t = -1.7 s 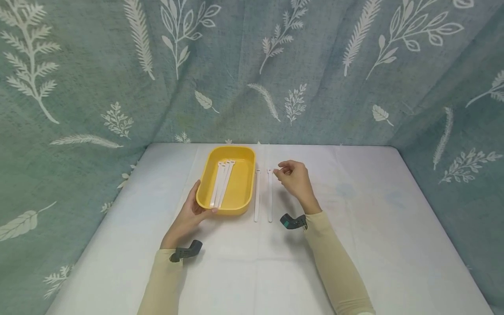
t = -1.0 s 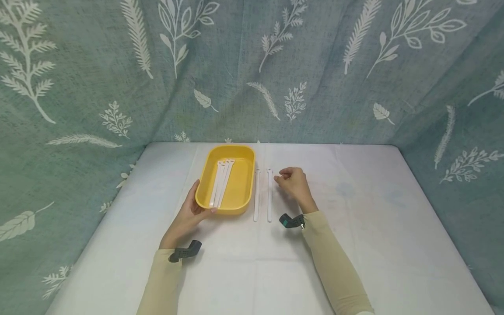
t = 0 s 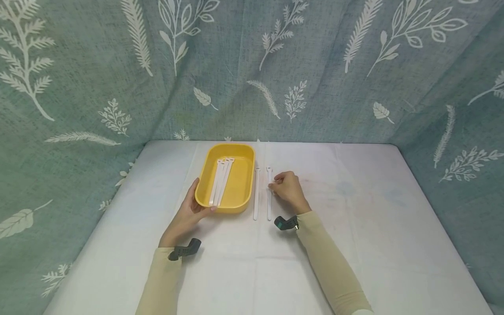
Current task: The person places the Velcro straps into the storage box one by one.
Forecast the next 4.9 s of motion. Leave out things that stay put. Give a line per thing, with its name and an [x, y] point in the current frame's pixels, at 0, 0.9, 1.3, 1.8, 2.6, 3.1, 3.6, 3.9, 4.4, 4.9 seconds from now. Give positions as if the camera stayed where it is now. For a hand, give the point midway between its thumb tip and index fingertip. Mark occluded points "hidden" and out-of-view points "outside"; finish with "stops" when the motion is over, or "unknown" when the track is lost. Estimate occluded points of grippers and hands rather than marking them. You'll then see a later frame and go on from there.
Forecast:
white Velcro strap: [269, 193] [269, 193] [272, 194] [270, 193] [267, 192] [265, 191] [264, 189] [262, 187] [256, 179] [249, 173]
right hand: [263, 183] [262, 184] [263, 184] [262, 183] [258, 179] [258, 177] [257, 176] [255, 173] [250, 166] [243, 161]

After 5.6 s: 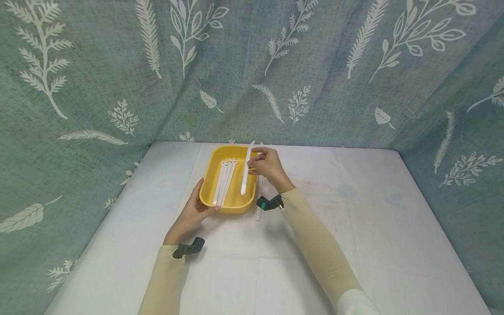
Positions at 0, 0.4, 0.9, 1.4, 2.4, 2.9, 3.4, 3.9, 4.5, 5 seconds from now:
white Velcro strap: [246, 169] [240, 169] [236, 172] [233, 175] [233, 180] stops
right hand: [240, 157] [235, 157] [231, 160] [229, 163] [231, 166] [230, 171] [229, 174] stops

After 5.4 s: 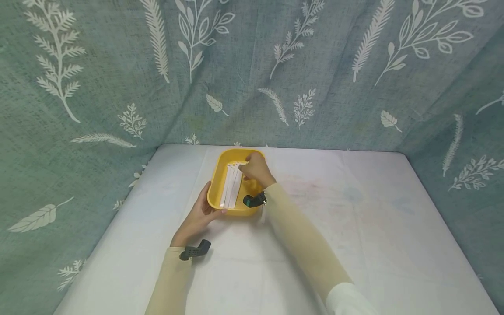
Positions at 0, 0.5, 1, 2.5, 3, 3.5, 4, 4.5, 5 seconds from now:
right hand: [233, 165] [249, 157] [261, 168] [260, 189] [258, 191] stops

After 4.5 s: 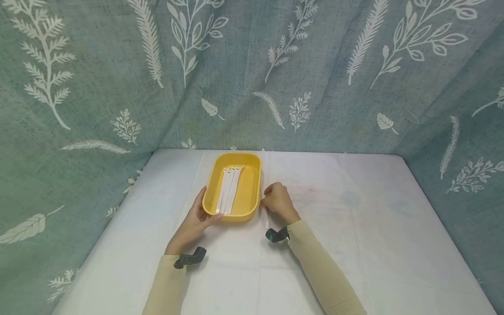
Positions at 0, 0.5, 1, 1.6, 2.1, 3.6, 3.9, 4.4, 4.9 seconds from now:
white Velcro strap: [264, 202] [264, 203] [264, 199] [266, 195] [268, 192] [265, 178] [263, 178] [257, 175] [250, 175]
right hand: [255, 198] [255, 198] [255, 194] [258, 189] [260, 186] [258, 173] [256, 173] [249, 170] [242, 170]

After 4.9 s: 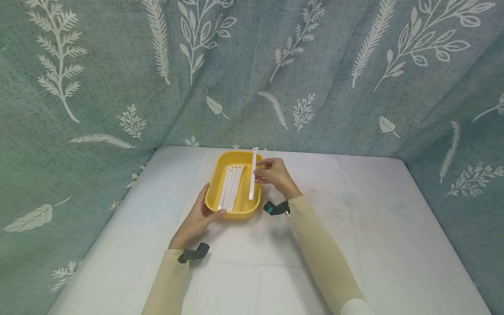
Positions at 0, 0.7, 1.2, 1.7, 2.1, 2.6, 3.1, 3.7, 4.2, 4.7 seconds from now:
white Velcro strap: [254, 173] [247, 176] [243, 177] [236, 178] [231, 181] [229, 183] [230, 186] stops
right hand: [245, 169] [240, 170] [236, 173] [229, 174] [224, 176] [222, 180] [222, 183] stops

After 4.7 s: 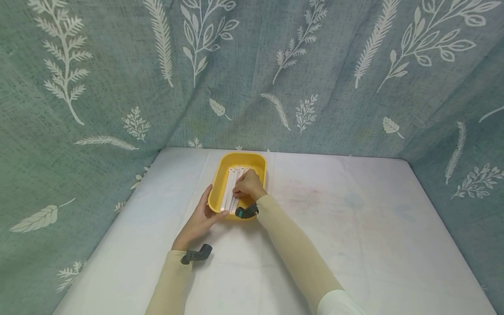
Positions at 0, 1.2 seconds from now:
right hand: [225, 188] [223, 174]

